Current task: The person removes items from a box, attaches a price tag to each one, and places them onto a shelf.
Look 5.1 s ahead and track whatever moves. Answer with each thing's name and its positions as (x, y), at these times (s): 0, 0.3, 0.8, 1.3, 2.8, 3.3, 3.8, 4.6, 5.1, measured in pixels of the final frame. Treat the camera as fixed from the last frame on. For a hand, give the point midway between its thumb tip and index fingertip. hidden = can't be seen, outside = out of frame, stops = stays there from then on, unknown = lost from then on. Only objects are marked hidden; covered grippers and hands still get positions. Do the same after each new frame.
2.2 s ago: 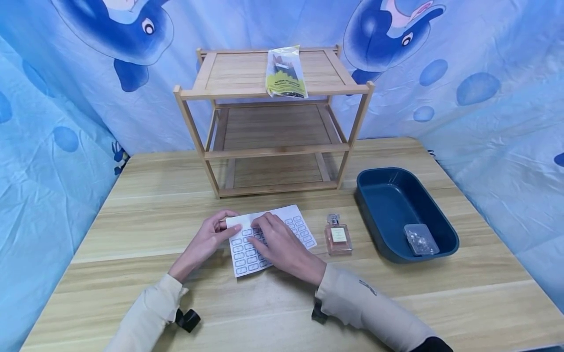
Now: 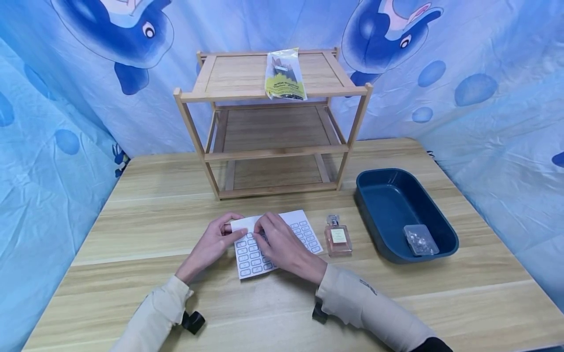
small price sticker: (251, 235) (251, 235) (249, 236) (259, 226) (294, 218) (299, 217) (305, 217) (303, 220) (308, 220)
left hand: (240, 229) (240, 229) (238, 229) (232, 231) (234, 229) (239, 228) (246, 227) (295, 225) (298, 225)
right hand: (249, 236) (248, 237) (247, 238) (257, 228) (295, 220) (301, 219) (307, 218) (306, 221) (310, 222)

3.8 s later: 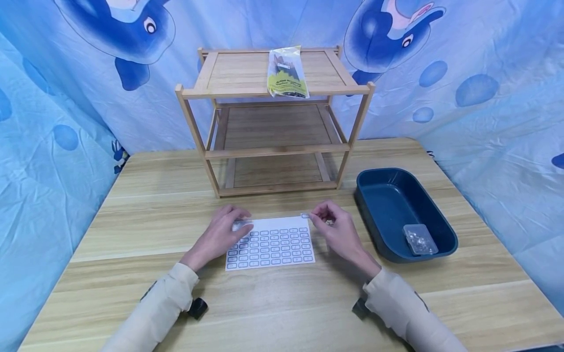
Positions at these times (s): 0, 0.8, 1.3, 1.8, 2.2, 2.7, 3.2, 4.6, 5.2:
small price sticker: (305, 215) (304, 219) (308, 219) (318, 219) (329, 225) (335, 231) stops
left hand: (246, 225) (295, 223) (299, 223) (308, 223) (320, 228) (326, 235) stops
right hand: (307, 217) (307, 220) (311, 220) (321, 222) (332, 226) (338, 232) stops

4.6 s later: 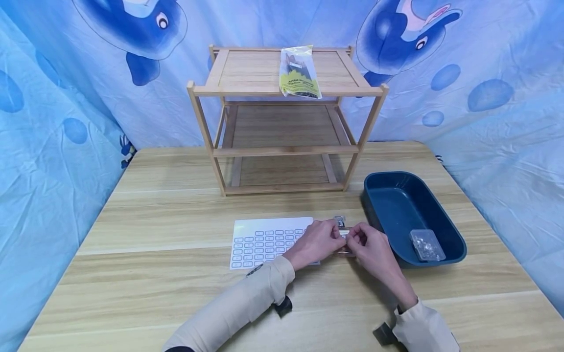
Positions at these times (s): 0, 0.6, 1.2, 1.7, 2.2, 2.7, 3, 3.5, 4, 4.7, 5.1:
left hand: (337, 242) (333, 240) (331, 240) (331, 239) (331, 238) (339, 240) (339, 240) (339, 241) (337, 236) (331, 233) (331, 232)

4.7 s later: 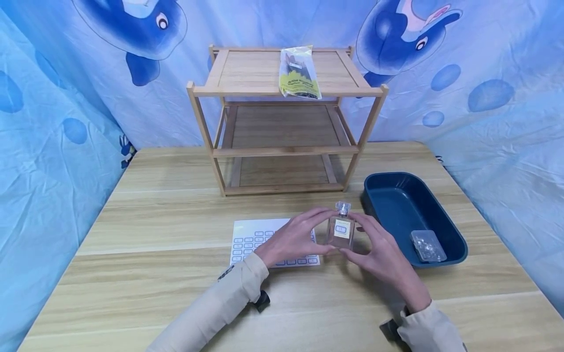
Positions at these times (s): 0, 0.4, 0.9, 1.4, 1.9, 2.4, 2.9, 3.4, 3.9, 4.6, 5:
small price sticker: (341, 229) (340, 228) (343, 221) (347, 219) (348, 219) (347, 215) (345, 207) (333, 192) (322, 174) (304, 144) (297, 132)
glass perfume bottle: (341, 228) (341, 226) (344, 218) (348, 216) (348, 216) (348, 211) (346, 203) (335, 188) (323, 170) (307, 142) (298, 129)
left hand: (331, 233) (331, 233) (312, 212) (217, 156) (199, 144) (203, 148) stops
right hand: (343, 235) (343, 234) (346, 225) (352, 224) (352, 222) (352, 219) (350, 210) (337, 197) (324, 178) (305, 148) (298, 135)

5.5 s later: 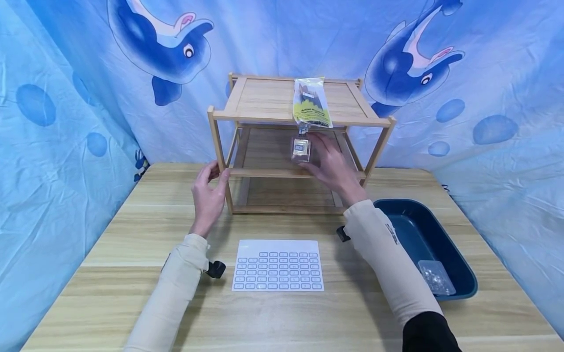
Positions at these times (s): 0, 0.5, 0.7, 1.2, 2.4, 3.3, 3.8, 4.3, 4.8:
right hand: (299, 149) (299, 148) (300, 149) (300, 151) (299, 152) (299, 151) (301, 150) (311, 158) (315, 180)

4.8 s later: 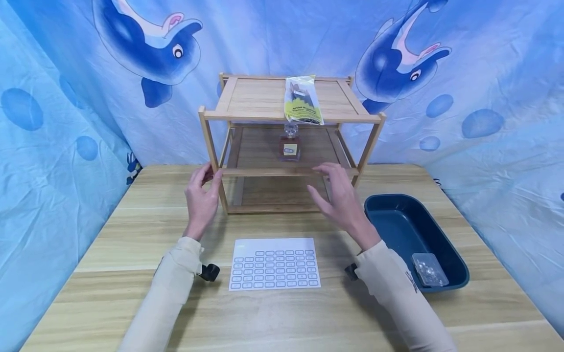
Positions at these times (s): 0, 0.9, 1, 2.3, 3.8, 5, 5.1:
left hand: (211, 167) (256, 201) (266, 204) (362, 229) (435, 263) (436, 277) (435, 279)
right hand: (308, 178) (346, 205) (355, 209) (454, 247) (465, 261) stops

